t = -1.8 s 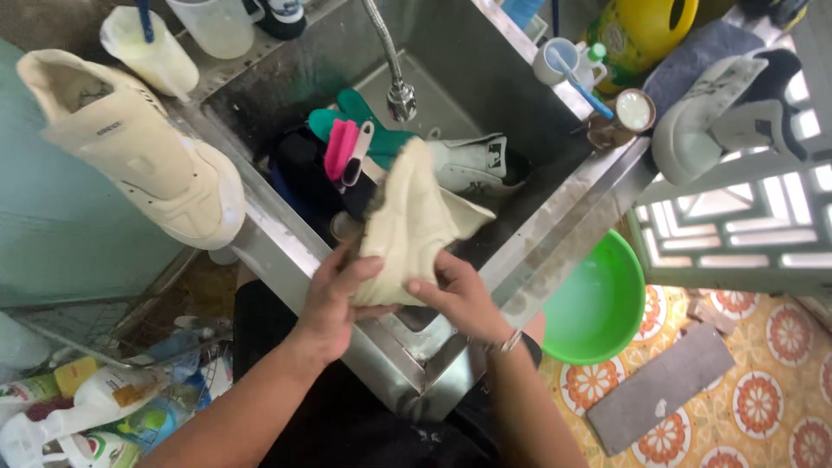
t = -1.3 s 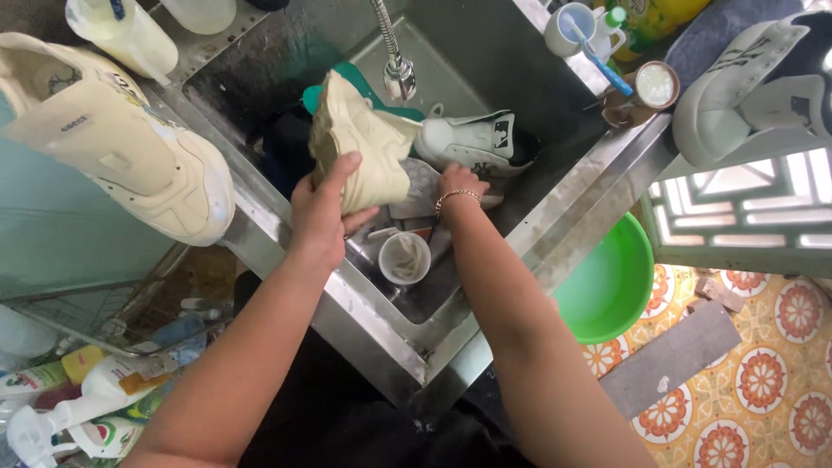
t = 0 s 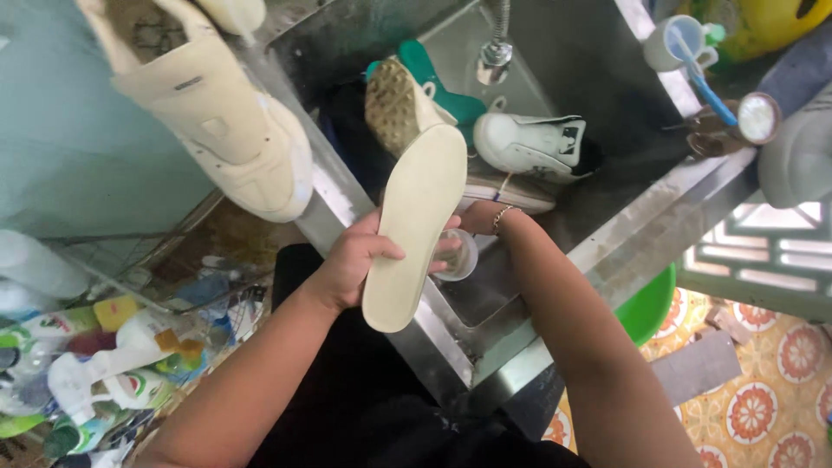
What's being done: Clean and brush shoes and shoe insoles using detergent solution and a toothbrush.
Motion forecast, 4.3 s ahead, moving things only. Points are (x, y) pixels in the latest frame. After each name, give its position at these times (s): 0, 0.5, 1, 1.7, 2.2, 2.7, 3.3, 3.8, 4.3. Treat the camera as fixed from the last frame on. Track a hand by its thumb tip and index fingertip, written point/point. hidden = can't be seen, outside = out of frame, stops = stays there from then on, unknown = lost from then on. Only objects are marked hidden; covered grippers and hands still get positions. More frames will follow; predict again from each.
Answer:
cream shoe insole: (415, 227) (406, 227) (428, 255) (458, 299) (524, 311) (527, 304) stops
orange-handled brush with white head: hidden hidden (785, 186) outside (603, 324) (574, 306) (552, 319) (606, 275) (617, 266)
left hand: (397, 247)/(437, 199) (375, 248)/(426, 194) (412, 270)/(451, 226) (456, 299)/(466, 258) (522, 328)/(512, 256) (513, 349)/(497, 284) stops
right hand: (457, 217)/(462, 219) (441, 220)/(425, 213) (759, 202)/(774, 189) outside (598, 340)/(600, 313) (562, 310)/(573, 305) (548, 312)/(560, 309) (576, 282)/(587, 283) (583, 265)/(596, 267)

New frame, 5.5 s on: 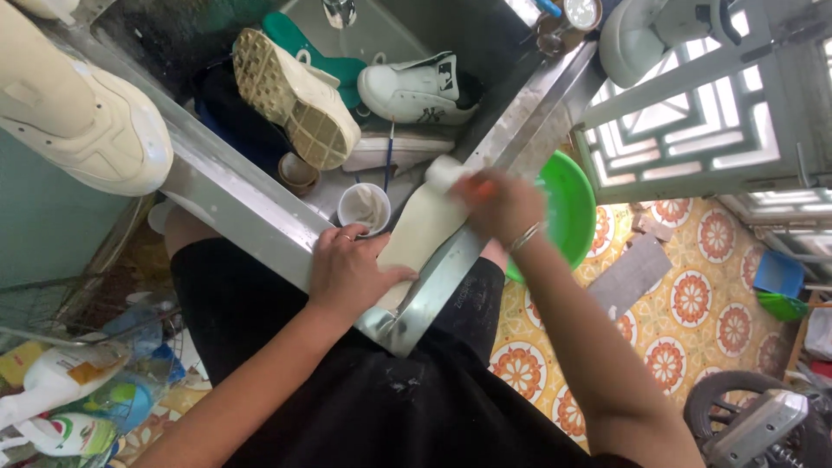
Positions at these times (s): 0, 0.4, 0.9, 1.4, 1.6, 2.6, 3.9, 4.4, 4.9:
cream shoe insole: (417, 234) (423, 224) (418, 228) (420, 229) (418, 229) (422, 217) (413, 209) stops
orange-handled brush with white head: (465, 182) (422, 228) (450, 214) (475, 199) (462, 216) (421, 266) (413, 287) stops
left hand: (419, 276)/(388, 238) (416, 273)/(389, 236) (414, 271)/(386, 233) (412, 274)/(384, 234) (409, 276)/(380, 233) (410, 299)/(386, 234) (396, 296)/(389, 227) stops
right hand: (449, 200)/(462, 193) (433, 220)/(444, 211) (442, 224)/(456, 216) (450, 213)/(465, 212) (452, 222)/(465, 220) (419, 267)/(430, 258) (413, 283)/(427, 272) (412, 291)/(424, 278) (412, 291)/(425, 279)

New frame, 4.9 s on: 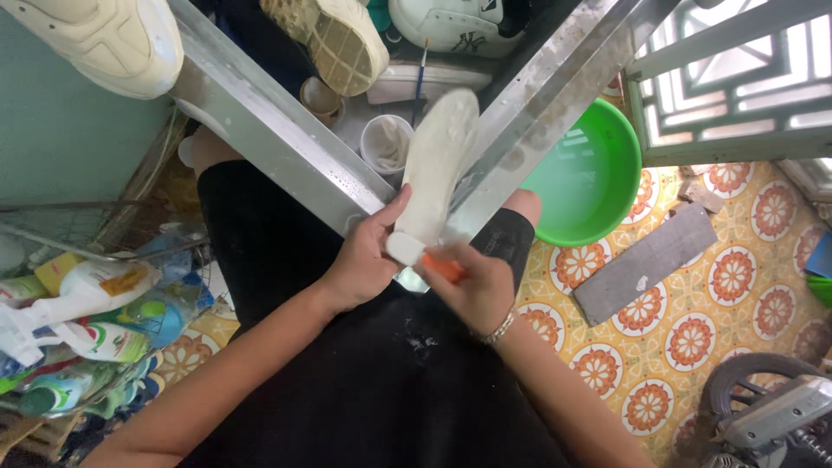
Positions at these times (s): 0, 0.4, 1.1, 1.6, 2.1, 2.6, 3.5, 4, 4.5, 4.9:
cream shoe insole: (434, 169) (431, 167) (424, 170) (420, 176) (421, 179) (425, 179) (318, 128) (308, 146) (410, 177) (423, 172)
orange-handled brush with white head: (428, 259) (448, 238) (457, 232) (460, 233) (448, 243) (441, 243) (414, 146) (396, 150) (448, 194) (451, 215)
left hand: (415, 262)/(411, 188) (414, 260)/(408, 186) (415, 260)/(404, 188) (417, 254)/(405, 187) (413, 256)/(405, 188) (409, 261)/(404, 189) (336, 220)/(311, 158) (322, 225)/(295, 167) (399, 238)/(393, 170) (415, 247)/(407, 179)
right hand: (430, 257)/(445, 247) (433, 252)/(449, 246) (453, 237)/(470, 234) (446, 246)/(459, 236) (443, 247)/(458, 238) (438, 244)/(455, 236) (416, 148)/(422, 147) (399, 148)/(407, 146) (458, 215)/(449, 177) (438, 235)/(446, 218)

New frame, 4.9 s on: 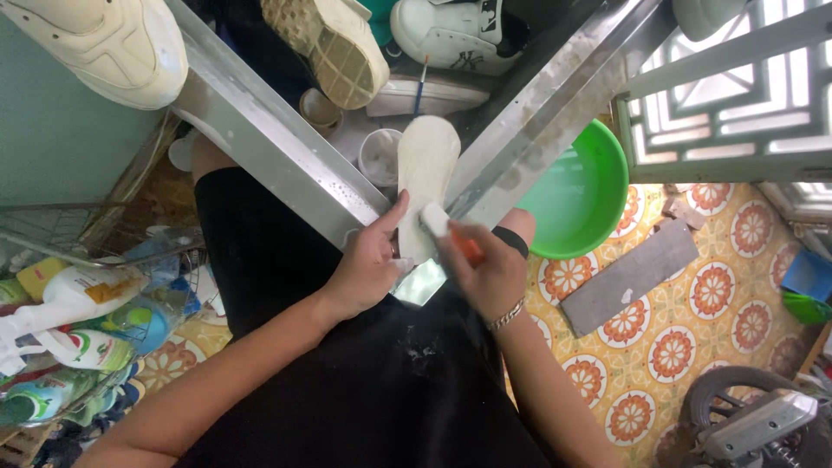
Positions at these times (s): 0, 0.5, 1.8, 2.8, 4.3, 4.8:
cream shoe insole: (424, 187) (430, 182) (434, 187) (444, 211) (448, 214) (440, 216)
orange-handled brush with white head: (451, 233) (458, 231) (462, 221) (443, 232) (443, 223) (504, 175)
left hand: (412, 262)/(407, 193) (414, 269)/(411, 199) (412, 273)/(411, 206) (407, 259)/(407, 213) (410, 249)/(416, 233) (410, 247)/(413, 230)
right hand: (437, 252)/(445, 235) (440, 248)/(449, 230) (443, 242)/(451, 225) (445, 235)/(454, 223) (450, 219)/(463, 211) (483, 198)/(496, 186)

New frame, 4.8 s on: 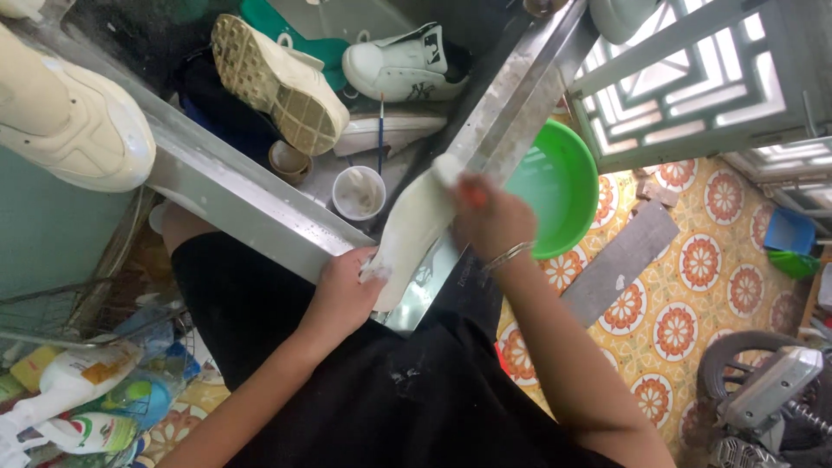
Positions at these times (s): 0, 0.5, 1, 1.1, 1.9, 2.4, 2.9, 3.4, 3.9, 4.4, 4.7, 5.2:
orange-handled brush with white head: (463, 183) (454, 199) (419, 226) (452, 188) (418, 215) (474, 177) (421, 248) (451, 204) (446, 206) (402, 231) (402, 226) (448, 201)
right hand: (448, 209)/(458, 194) (444, 209)/(454, 201) (423, 227)/(432, 214) (443, 201)/(455, 188) (427, 223)/(422, 206) (463, 201)/(467, 182) (428, 250)/(434, 230) (437, 225)/(442, 215) (439, 213)/(448, 209) (410, 234)/(419, 217) (408, 230)/(419, 211) (431, 218)/(444, 206)

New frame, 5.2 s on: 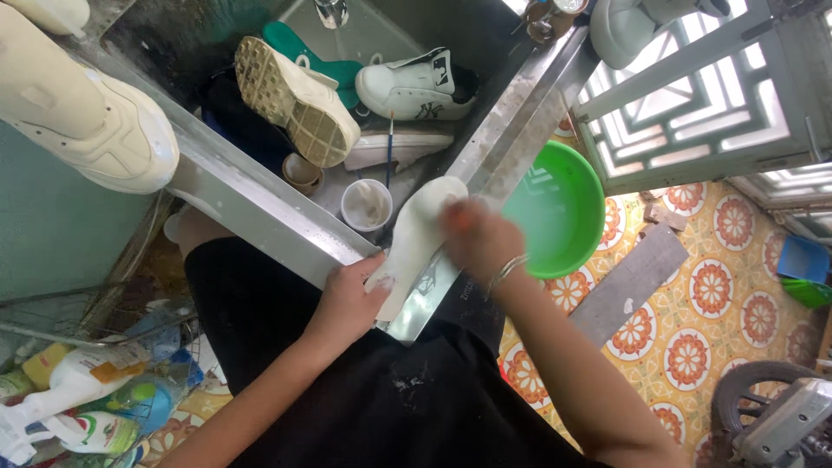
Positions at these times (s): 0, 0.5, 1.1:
right hand: (434, 229)/(448, 217) (449, 222)/(458, 210) (452, 222)/(461, 208)

